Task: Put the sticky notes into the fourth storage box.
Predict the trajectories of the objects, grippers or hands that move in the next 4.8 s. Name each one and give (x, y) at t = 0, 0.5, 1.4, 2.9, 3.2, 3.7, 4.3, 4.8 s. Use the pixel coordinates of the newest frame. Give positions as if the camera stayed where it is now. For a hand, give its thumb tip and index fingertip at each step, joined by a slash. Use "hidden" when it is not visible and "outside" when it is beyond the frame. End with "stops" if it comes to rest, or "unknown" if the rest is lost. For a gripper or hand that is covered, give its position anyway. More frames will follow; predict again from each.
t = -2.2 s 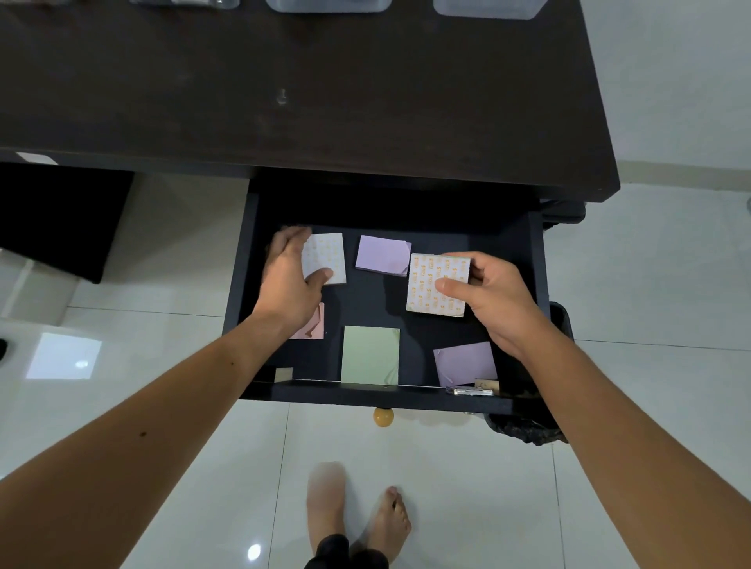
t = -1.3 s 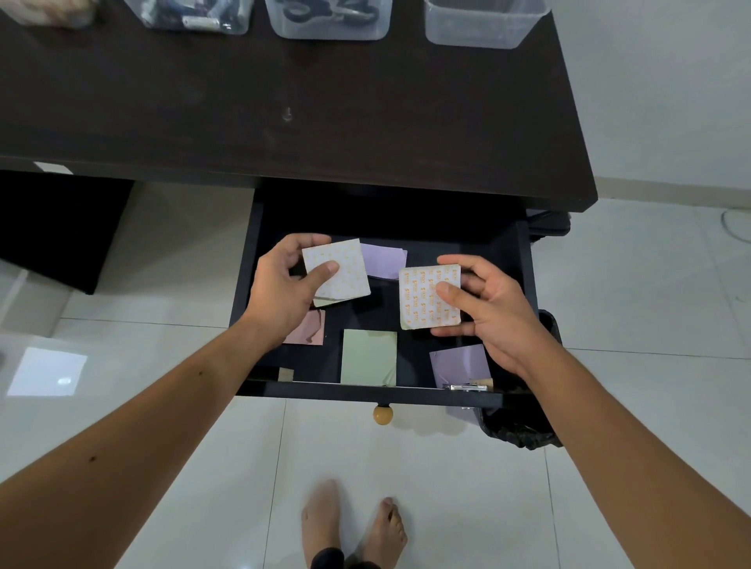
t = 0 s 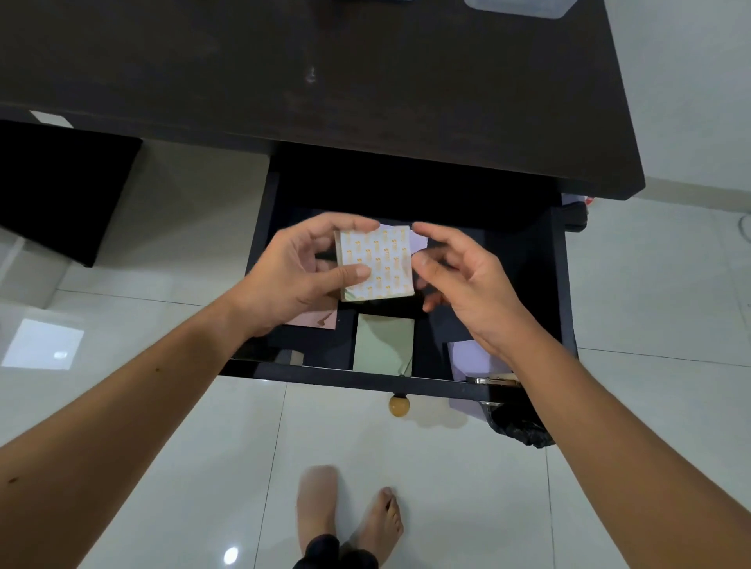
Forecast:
orange-patterned sticky note pad: (377, 263) (361, 243) (372, 262) hidden hidden hidden hidden hidden
green sticky note pad: (384, 344) (384, 344) (396, 260) (374, 306) (373, 292) (382, 296) stops
purple sticky note pad: (413, 239) (413, 239) hidden (415, 243) (425, 237) (386, 268) (389, 269) (390, 274)
left hand: (364, 275)/(372, 228) (350, 255)/(356, 213) (362, 283)/(372, 213) (357, 316)/(369, 273) (355, 304)/(363, 260) (360, 306)/(369, 239) (372, 300)/(380, 249) (372, 305)/(382, 255)
right hand: (416, 263)/(414, 232) (398, 344)/(395, 317) (416, 247)/(412, 225) (429, 253)/(431, 230) (447, 246)/(444, 223) (407, 270)/(401, 245) (472, 355)/(453, 332) (488, 351)/(469, 348)

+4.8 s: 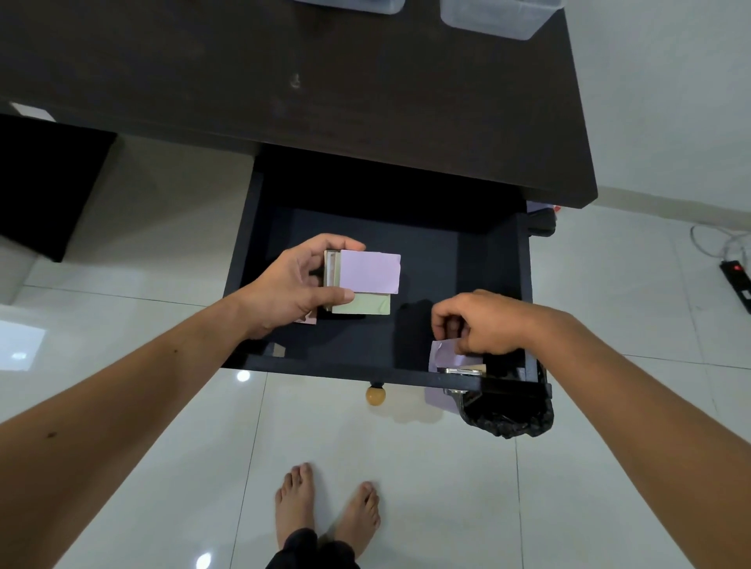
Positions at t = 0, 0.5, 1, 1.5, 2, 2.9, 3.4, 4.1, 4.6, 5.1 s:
green sticky note pad: (361, 298) (364, 300) (371, 295) (357, 286) (258, 259) (264, 254) (344, 259) (411, 261) (497, 180) (524, 25)
creased purple sticky note pad: (455, 357) (414, 268) (382, 267) (362, 255) (238, 217) (241, 211) (339, 222) (381, 202) (507, 72) outside
pink sticky note pad: (306, 318) (306, 318) (306, 318) (306, 318) (275, 301) (319, 297) (367, 201) (433, 212) (556, 108) outside
left hand: (352, 301)/(362, 254) (353, 301)/(363, 254) (355, 292)/(365, 243) (343, 289)/(345, 237) (232, 262)/(235, 203) (238, 257)/(242, 199) (323, 260)/(330, 204) (395, 243)/(395, 196) (514, 120)/(474, 92) outside
right hand: (460, 346)/(442, 342) (418, 257)/(411, 241) (382, 253)/(397, 240) (367, 238)/(382, 225) (294, 307)/(302, 279) (339, 306)/(341, 281) (395, 207)/(392, 182) (448, 209)/(430, 206) (546, 120)/(543, 112) outside

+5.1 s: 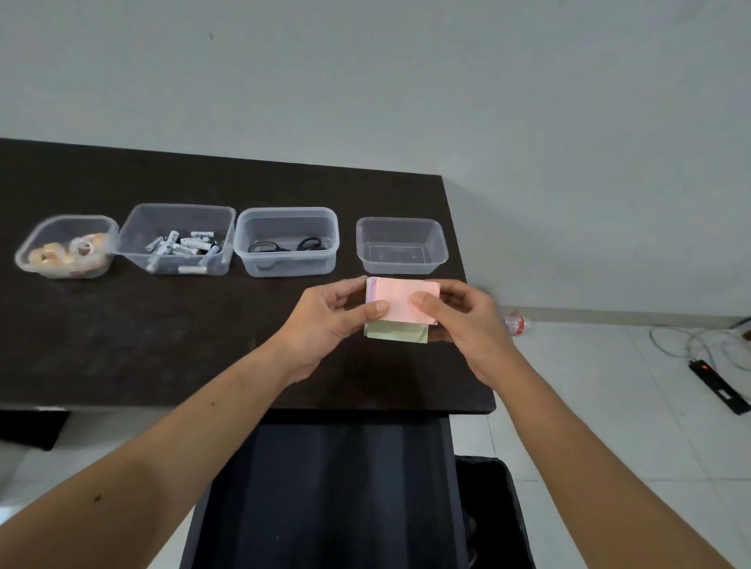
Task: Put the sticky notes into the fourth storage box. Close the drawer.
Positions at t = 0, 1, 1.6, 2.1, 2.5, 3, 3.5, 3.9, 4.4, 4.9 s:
green sticky note pad: (397, 328) (398, 257) (398, 263) (398, 258) stops
pink sticky note pad: (407, 302) (398, 233) stops
black drawer with wooden knob: (331, 504) (331, 504) (331, 504) (331, 504) (331, 504) (331, 504) (329, 489) (330, 489) (338, 444) (338, 420)
left hand: (389, 307)/(380, 280) (390, 238)/(388, 230) (387, 244)/(387, 241) (393, 233)/(384, 229) (372, 246)/(361, 218) (323, 516)/(322, 468) outside outside (286, 556)/(287, 532) (291, 453)/(265, 392)
right hand: (417, 295)/(424, 283) (405, 228)/(411, 226) (402, 232)/(405, 239) (406, 231)/(414, 224) (420, 247)/(428, 225) (393, 505)/(397, 462) outside outside (390, 547)/(396, 516) (375, 453)/(414, 381)

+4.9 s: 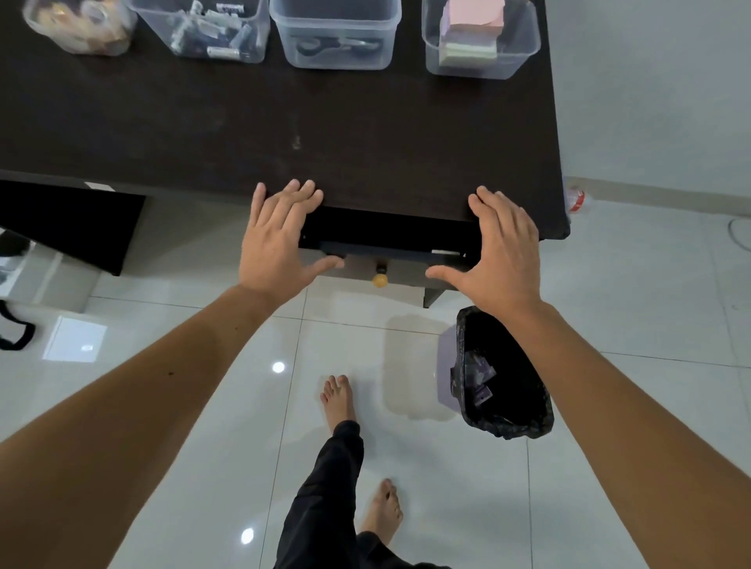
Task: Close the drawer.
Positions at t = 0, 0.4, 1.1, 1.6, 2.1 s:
left hand: (339, 258)/(312, 192) (344, 225)/(303, 195) (312, 204)/(309, 194) (348, 216)/(315, 202) (351, 187)/(339, 144)
right hand: (425, 264)/(476, 197) (434, 236)/(477, 198) (453, 230)/(475, 204) (434, 227)/(469, 210) (438, 192)/(460, 150)

